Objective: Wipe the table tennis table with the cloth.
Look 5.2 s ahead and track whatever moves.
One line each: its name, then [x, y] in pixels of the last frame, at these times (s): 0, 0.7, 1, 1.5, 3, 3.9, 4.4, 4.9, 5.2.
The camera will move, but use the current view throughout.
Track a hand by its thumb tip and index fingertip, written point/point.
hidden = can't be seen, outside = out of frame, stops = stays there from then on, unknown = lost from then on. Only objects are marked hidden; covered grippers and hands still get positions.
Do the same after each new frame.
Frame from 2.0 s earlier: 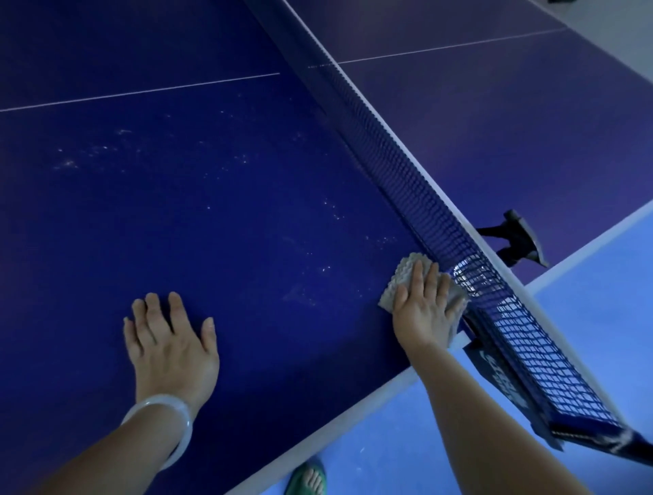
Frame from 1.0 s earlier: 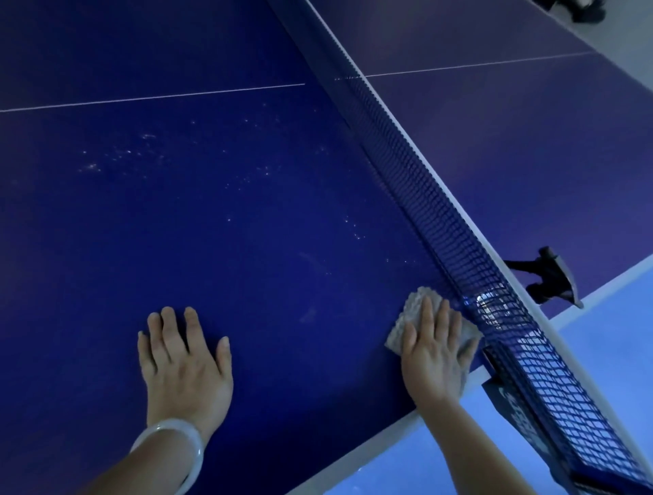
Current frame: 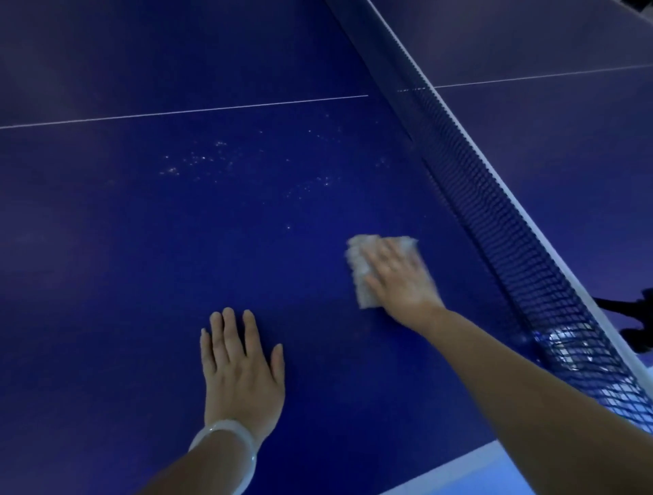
gray cleaning cloth: [388, 272] [469, 293] [355, 321] [328, 362] [428, 227] [400, 190] [388, 166] [392, 164] [386, 169]
left hand: [275, 345]/[242, 314] [274, 346]/[243, 321] [272, 347]/[244, 321] [256, 347]/[245, 314] [283, 240]/[246, 223] [281, 238]/[246, 221] [281, 235]/[246, 223] [280, 238]/[246, 226] [281, 238]/[248, 228]
right hand: [371, 275]/[370, 239] [455, 283]/[476, 261] [331, 321]/[339, 284] [304, 363]/[318, 320] [414, 224]/[422, 201] [387, 193]/[387, 168] [376, 166]/[375, 146] [379, 163]/[384, 143] [373, 168]/[375, 146]

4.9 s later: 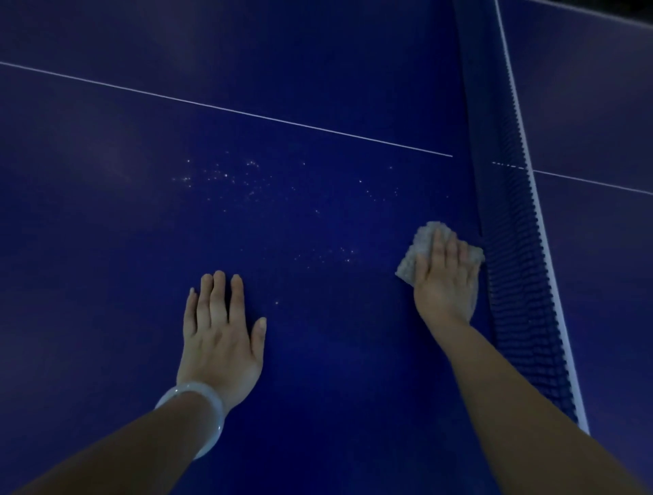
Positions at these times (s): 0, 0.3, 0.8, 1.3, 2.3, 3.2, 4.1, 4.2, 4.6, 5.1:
gray cleaning cloth: [441, 262] [430, 267] [444, 249] [406, 172] [388, 283] [349, 269] [204, 307] [240, 295] [306, 295] [345, 213]
left hand: [258, 316]/[231, 281] [259, 317]/[232, 283] [333, 300]/[286, 261] [331, 299]/[288, 264] [328, 298]/[287, 257] [106, 311]/[92, 272] [102, 312]/[91, 275] [99, 312]/[90, 274] [68, 268]/[54, 231] [62, 245]/[36, 215]
right hand: [424, 255]/[443, 231] [414, 261]/[429, 231] [429, 238]/[451, 218] [387, 170]/[404, 150] [368, 272]/[393, 245] [325, 281]/[342, 232] [179, 299]/[209, 260] [225, 295]/[242, 251] [285, 282]/[318, 255] [323, 200]/[353, 185]

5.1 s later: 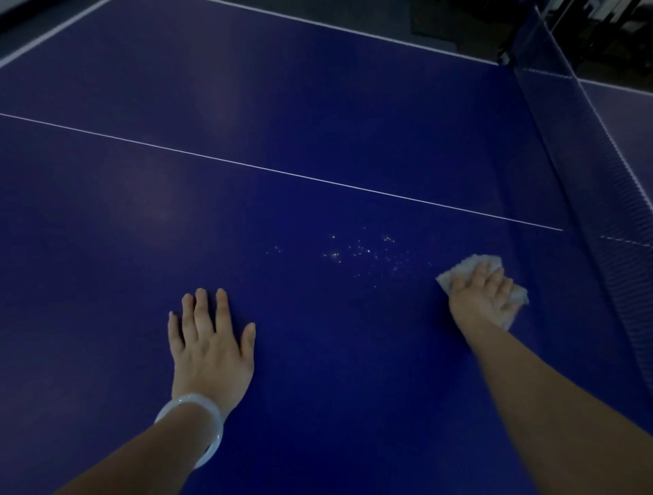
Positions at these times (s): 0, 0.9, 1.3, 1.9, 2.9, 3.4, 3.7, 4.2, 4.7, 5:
gray cleaning cloth: [483, 289] [321, 232] [357, 258] [321, 339] [362, 283] [319, 282] [213, 310] [209, 404] [253, 482] [206, 489]
left hand: [248, 324]/[217, 292] [251, 322]/[219, 291] [247, 323]/[216, 290] [242, 325]/[213, 293] [115, 323]/[108, 288] [117, 323]/[109, 288] [111, 323]/[103, 286] [116, 324]/[107, 289] [121, 326]/[105, 288] [96, 377]/[84, 328]
right hand: [462, 276]/[486, 261] [300, 240]/[297, 210] [340, 260]/[356, 226] [298, 336]/[325, 302] [341, 277]/[371, 259] [296, 292]/[315, 251] [187, 305]/[224, 275] [179, 406]/[217, 355] [224, 473]/[274, 429] [167, 483]/[217, 426]

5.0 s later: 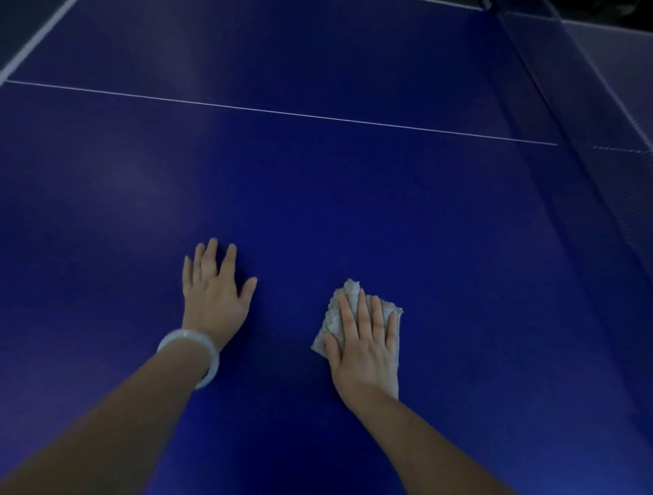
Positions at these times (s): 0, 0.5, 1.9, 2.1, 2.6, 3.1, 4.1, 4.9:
gray cleaning cloth: [359, 330] [473, 388] [195, 481] [298, 404] [148, 484] outside outside outside
left hand: [252, 277]/[229, 245] [249, 406]/[183, 338] [75, 434]/[26, 369] [69, 451]/[13, 376] [87, 438]/[22, 375] [182, 454]/[170, 383] outside/[239, 419] outside
right hand: [335, 328]/[350, 296] [452, 376]/[480, 356] outside/[183, 436] [276, 415]/[287, 367] outside/[132, 436] outside/[207, 471] outside outside

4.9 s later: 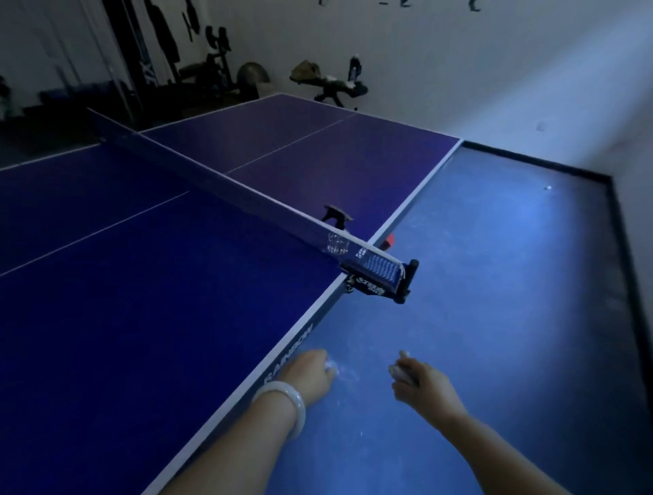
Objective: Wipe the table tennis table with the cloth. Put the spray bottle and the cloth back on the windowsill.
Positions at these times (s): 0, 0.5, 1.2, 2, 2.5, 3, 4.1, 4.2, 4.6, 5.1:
gray cleaning cloth: [403, 371] [464, 293] [483, 232] [374, 198] [365, 198] [392, 187] [595, 157] [608, 156] outside outside
clear spray bottle with black trigger: [338, 234] [338, 234] [338, 234] [338, 234] [337, 226] [370, 205] [550, 155] [561, 153] [635, 158] outside
left hand: [332, 365]/[325, 363] [423, 306]/[414, 307] [451, 238]/[441, 242] [357, 222]/[333, 228] [344, 215]/[342, 215] [378, 196]/[376, 201] [561, 152]/[555, 153] [572, 150]/[566, 152] [647, 157]/[640, 156] outside
right hand: [401, 392]/[402, 382] [457, 305]/[457, 298] [483, 241]/[483, 238] [378, 204]/[383, 197] [368, 207]/[370, 197] [396, 193]/[395, 192] [591, 165]/[594, 159] [603, 165]/[606, 159] outside outside

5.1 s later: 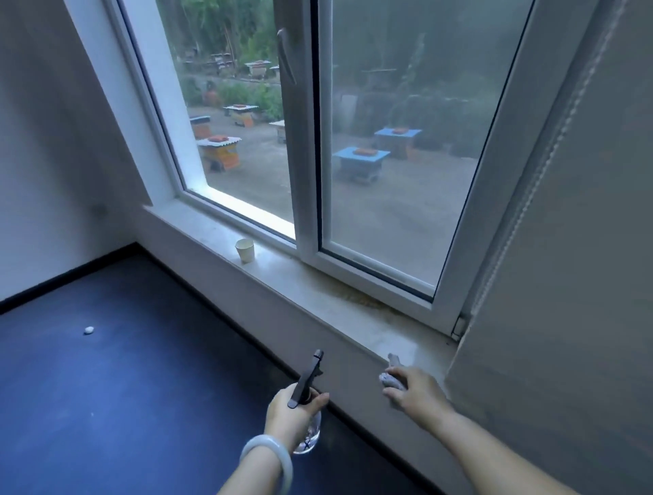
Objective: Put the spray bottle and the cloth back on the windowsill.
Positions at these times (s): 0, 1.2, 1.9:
gray cleaning cloth: [393, 377] [413, 344] [413, 338]
clear spray bottle with black trigger: [306, 408] [370, 312] [373, 317]
left hand: [324, 401]/[315, 410] [383, 309]/[377, 308] [381, 324]/[376, 308]
right hand: [387, 392]/[385, 386] [405, 347]/[416, 334] [404, 345]/[419, 336]

